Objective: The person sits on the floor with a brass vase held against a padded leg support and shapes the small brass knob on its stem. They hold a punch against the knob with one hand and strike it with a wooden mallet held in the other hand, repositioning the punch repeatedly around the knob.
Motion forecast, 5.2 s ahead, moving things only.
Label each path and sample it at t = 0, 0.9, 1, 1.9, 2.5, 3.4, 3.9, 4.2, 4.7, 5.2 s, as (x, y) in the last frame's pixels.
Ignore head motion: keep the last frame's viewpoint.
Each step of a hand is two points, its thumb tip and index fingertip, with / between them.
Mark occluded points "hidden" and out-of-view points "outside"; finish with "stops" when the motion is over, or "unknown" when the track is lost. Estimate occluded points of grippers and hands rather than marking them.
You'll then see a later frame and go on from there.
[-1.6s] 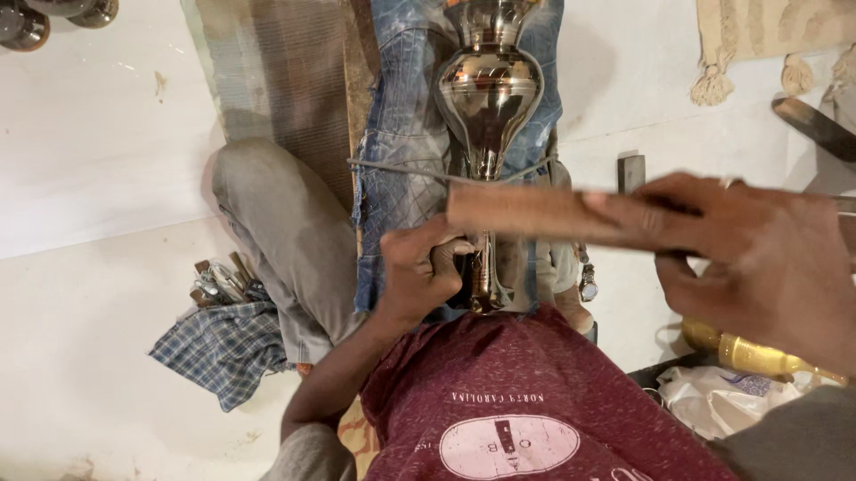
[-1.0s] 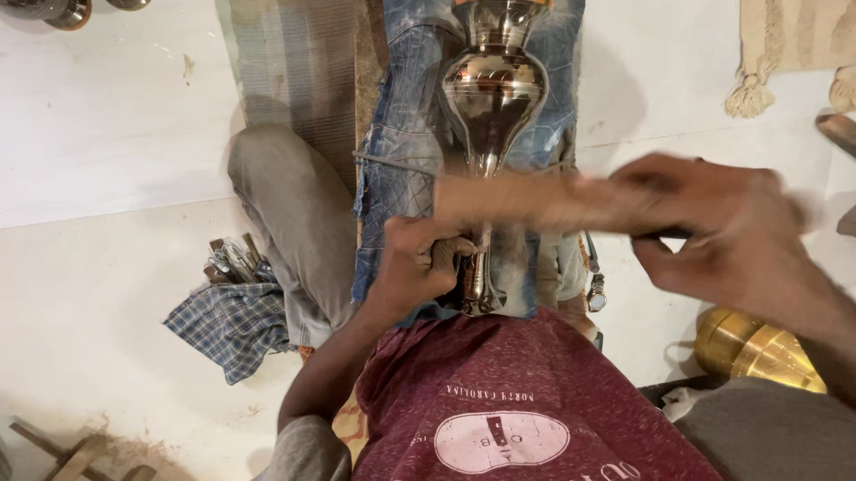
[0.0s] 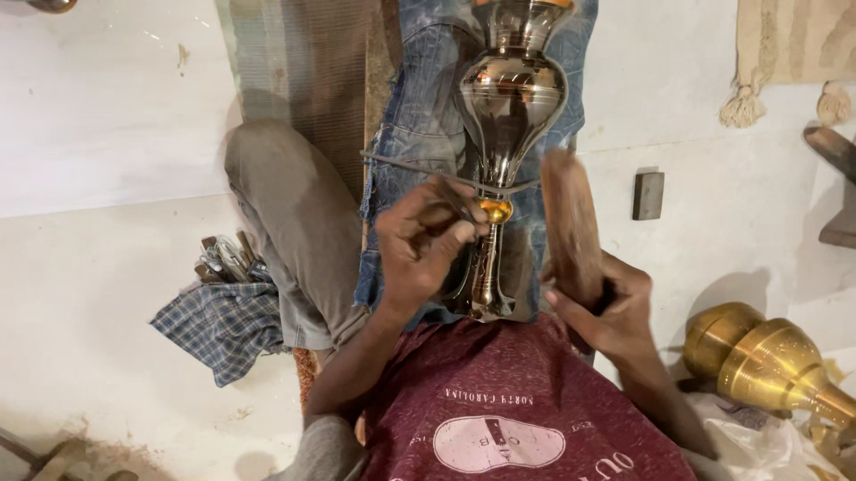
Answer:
wooden mallet stick: (572, 234) (693, 212) (635, 263) (623, 291) (599, 252) (480, 357) (569, 209) (574, 210) (529, 177) (553, 149)
small metal punch: (459, 204) (508, 228) (512, 230) (514, 232) (490, 224) (437, 233) (468, 243) (462, 248) (455, 248) (466, 241)
left hand: (470, 221)/(474, 211) (467, 244)/(510, 220) (475, 233)/(513, 232) (478, 236)/(518, 227) (468, 221)/(505, 211) (444, 240)/(437, 217) (458, 242)/(477, 224) (449, 248)/(476, 241) (443, 250)/(454, 229) (447, 246)/(462, 226)
right hand: (551, 293)/(550, 271) (673, 289)/(704, 220) (672, 314)/(695, 251) (653, 342)/(664, 294) (650, 306)/(641, 253) (484, 319)/(490, 316) (580, 263)/(595, 205) (656, 228)/(618, 178) (665, 206)/(568, 187) (627, 219)/(591, 142)

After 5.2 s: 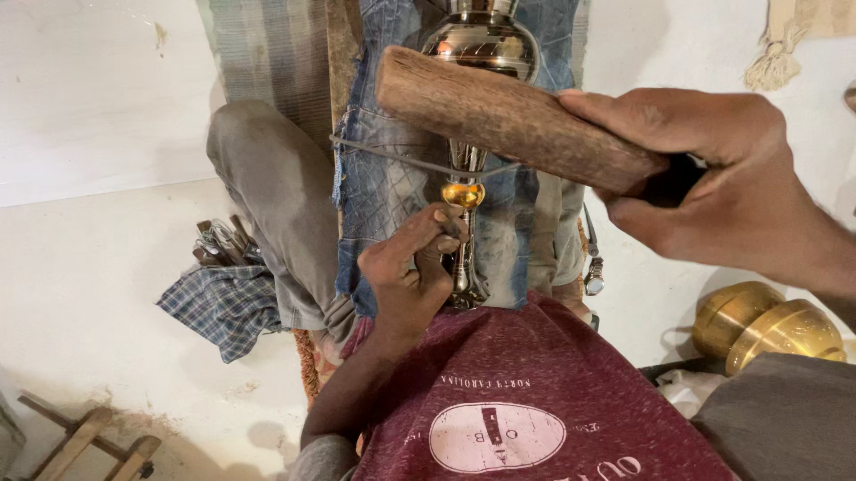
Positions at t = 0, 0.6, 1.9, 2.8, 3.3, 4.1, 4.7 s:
wooden mallet stick: (535, 127) (588, 209) (528, 170) (557, 185) (547, 143) (552, 148) (521, 144)
small metal punch: (451, 224) (477, 234) (451, 241) (435, 235) (467, 230) (460, 230) (466, 233)
left hand: (432, 229)/(445, 210) (439, 261)/(478, 221) (425, 249)/(443, 226) (439, 244)/(437, 216) (439, 240)/(464, 222) (439, 244)/(461, 232) (452, 240)/(465, 242)
right hand: (616, 202)/(573, 119) (615, 266)/(603, 214) (608, 234)/(579, 155) (590, 249)/(586, 174) (626, 215)/(574, 145) (638, 215)/(568, 147) (606, 210)/(539, 125)

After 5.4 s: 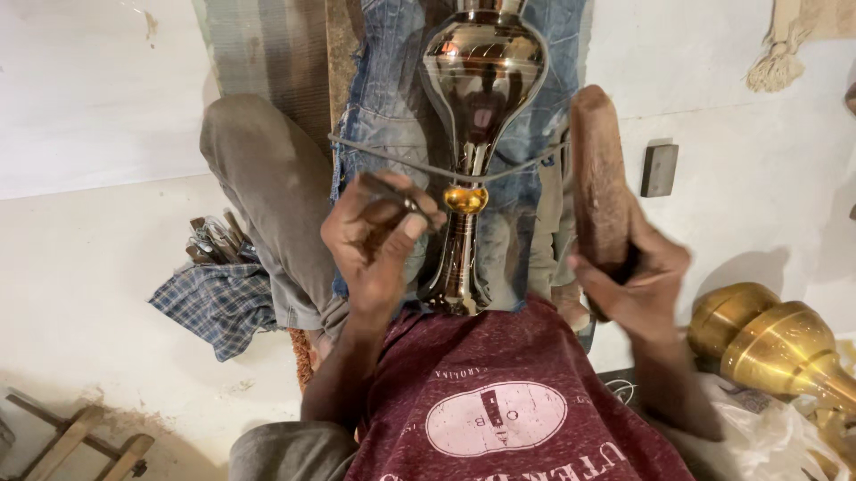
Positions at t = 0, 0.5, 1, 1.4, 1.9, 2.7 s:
wooden mallet stick: (601, 198) (513, 185) (534, 177) (570, 182) (556, 262) (552, 205)
small metal punch: (397, 198) (435, 215) (431, 223) (452, 207) (500, 224) (424, 208)
left hand: (417, 215)/(414, 191) (418, 221)/(427, 192) (415, 221)/(430, 197) (429, 246)/(453, 187) (476, 249)/(500, 216) (421, 213)/(436, 191)
right hand: (579, 258)/(610, 188) (552, 247)/(557, 186) (644, 195)/(557, 151) (619, 230)/(605, 178) (567, 303)/(596, 260) (544, 264)/(573, 200)

